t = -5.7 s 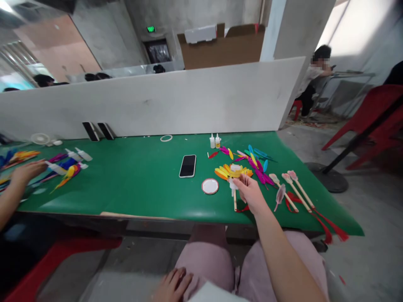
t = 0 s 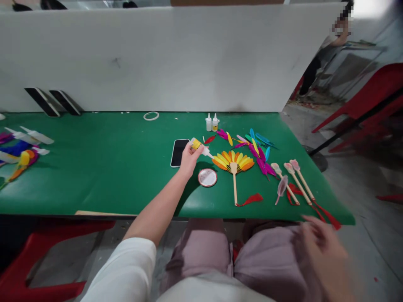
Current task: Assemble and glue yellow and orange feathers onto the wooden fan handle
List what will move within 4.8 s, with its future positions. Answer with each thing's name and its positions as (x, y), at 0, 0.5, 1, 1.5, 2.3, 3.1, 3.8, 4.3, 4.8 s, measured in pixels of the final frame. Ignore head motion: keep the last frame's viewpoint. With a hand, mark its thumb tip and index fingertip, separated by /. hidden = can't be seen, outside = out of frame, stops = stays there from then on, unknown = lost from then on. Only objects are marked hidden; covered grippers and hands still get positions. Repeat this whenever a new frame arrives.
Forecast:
white glue bottle with yellow label: (200, 148) (198, 149) (200, 150) (194, 152) (192, 154) (194, 157) (193, 156) (194, 157) (187, 151)
metal tweezers: hidden (235, 181) (238, 178) (227, 167) (230, 156) (230, 169) stops
left hand: (204, 146)/(201, 143) (200, 147)/(197, 145) (205, 151)/(199, 145) (200, 146)/(199, 149) (191, 142)/(199, 153) (191, 148)/(198, 158) (188, 144)/(198, 155) (192, 145)/(199, 156) (199, 149)/(193, 152)
right hand: (279, 212)/(280, 204) (234, 182)/(232, 178) (232, 180)/(234, 179) (220, 166)/(216, 163) (227, 157)/(222, 151) (227, 161)/(223, 172) (222, 165)/(220, 168) stops

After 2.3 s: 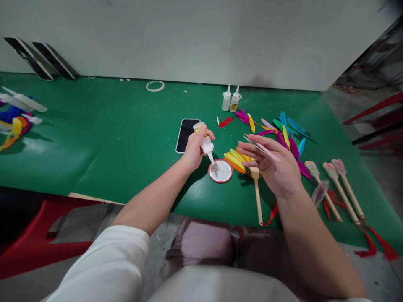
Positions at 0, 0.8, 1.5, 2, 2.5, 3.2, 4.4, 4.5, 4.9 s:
white glue bottle with yellow label: (204, 141) (206, 146) (206, 143) (207, 145) (198, 136) (205, 137) (216, 113) (209, 102) (216, 116)
metal tweezers: (261, 149) (255, 166) (253, 167) (253, 168) (253, 167) (251, 167) (244, 165) stops
left hand: (204, 124)/(213, 140) (205, 132)/(212, 147) (200, 126)/(211, 143) (205, 128)/(213, 144) (216, 135)/(206, 138) (205, 126)/(212, 126) (228, 103)/(222, 104) (221, 96)/(216, 99) (235, 108)/(225, 107)
right hand: (257, 150)/(249, 141) (252, 156)/(244, 169) (245, 159)/(241, 163) (244, 160)/(240, 163) (244, 159)/(240, 165) (244, 159)/(238, 164) (236, 164)/(231, 159) (236, 165)/(232, 162) (236, 173)/(234, 170)

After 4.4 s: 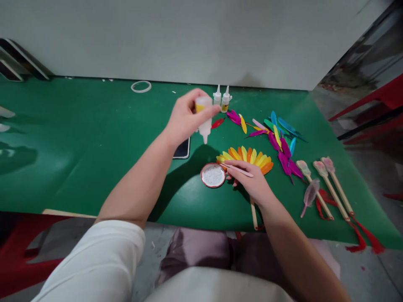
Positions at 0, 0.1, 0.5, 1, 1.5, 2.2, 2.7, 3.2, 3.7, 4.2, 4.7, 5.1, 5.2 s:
white glue bottle with yellow label: (204, 116) (195, 105) (204, 120) (208, 119) (208, 119) (215, 110) (194, 56) (242, 92) (247, 92) (247, 92) stops
metal tweezers: (237, 169) (237, 169) (239, 171) (237, 173) (236, 174) (247, 165) (339, 141) (354, 155) (358, 157) (353, 158) (352, 158) (349, 157) (349, 156)
left hand: (217, 105)/(210, 106) (208, 98)/(204, 101) (223, 112)/(213, 110) (220, 111)/(215, 109) (221, 107)/(214, 108) (219, 108)/(218, 106) unknown
right hand: (228, 168)/(224, 163) (229, 169)/(225, 165) (228, 177)/(227, 174) (226, 177)/(224, 176) (225, 178)/(223, 177) (242, 166)/(240, 165) (322, 140)/(317, 136) (330, 154)/(328, 147) (320, 157)/(331, 148) (314, 159)/(329, 150) (313, 158)/(326, 148) stops

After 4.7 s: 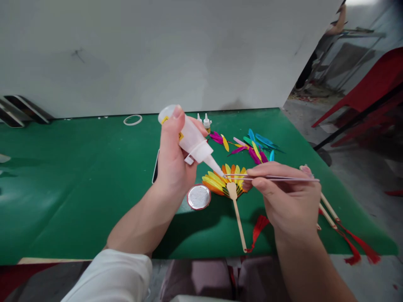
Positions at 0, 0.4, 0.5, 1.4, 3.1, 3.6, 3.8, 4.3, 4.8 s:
white glue bottle with yellow label: (188, 137) (189, 137) (189, 137) (188, 137) (156, 123) (139, 96) (149, 99) (171, 105) (178, 106)
metal tweezers: (273, 178) (272, 177) (272, 176) (271, 175) (272, 175) (277, 162) (270, 173) (263, 177) (262, 177)
left hand: (177, 100)/(203, 137) (175, 102)/(203, 138) (175, 102)/(203, 138) (177, 103)/(201, 141) (122, 93)/(170, 123) (111, 90)/(146, 91) unknown
right hand: (251, 180)/(254, 171) (252, 177)/(254, 169) (252, 178)/(254, 170) (252, 175)/(255, 168) (253, 175)/(256, 169) (265, 164)/(264, 164) (260, 175)/(259, 177) (254, 178)/(253, 180) (254, 178)/(253, 180)

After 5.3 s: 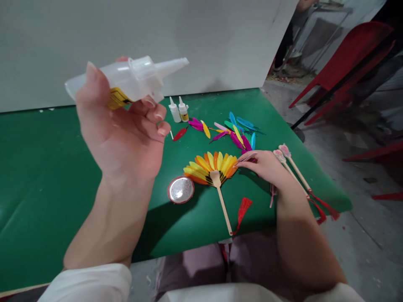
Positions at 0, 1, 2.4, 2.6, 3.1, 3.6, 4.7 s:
white glue bottle with yellow label: (125, 82) (137, 86) (177, 95) stops
metal tweezers: (246, 160) (246, 159) (251, 151) (249, 152) stops
left hand: (91, 65)/(129, 64) (109, 70)/(141, 69) (176, 104)/(174, 84) stops
right hand: (238, 163)/(237, 164) (238, 164)/(237, 165) (241, 154)/(246, 158) (239, 155)/(245, 160) stops

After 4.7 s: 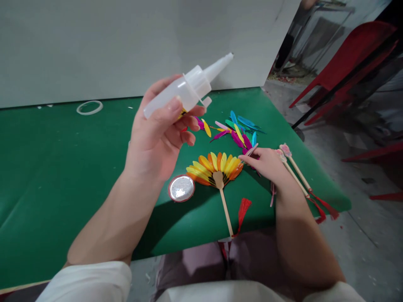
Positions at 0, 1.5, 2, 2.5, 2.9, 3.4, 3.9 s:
white glue bottle with yellow label: (183, 92) (163, 120) (140, 109) (150, 111) (156, 115) (159, 116) (162, 117)
metal tweezers: (249, 153) (201, 181) (200, 186) stops
left hand: (179, 100)/(179, 81) (174, 114)/(170, 122) (142, 86)/(166, 124) (153, 88)/(172, 118) (164, 92)/(175, 120) (173, 95)/(180, 122) (176, 99)/(181, 125)
right hand: (239, 156)/(245, 162) (191, 186)/(189, 184) (191, 191)/(187, 191) stops

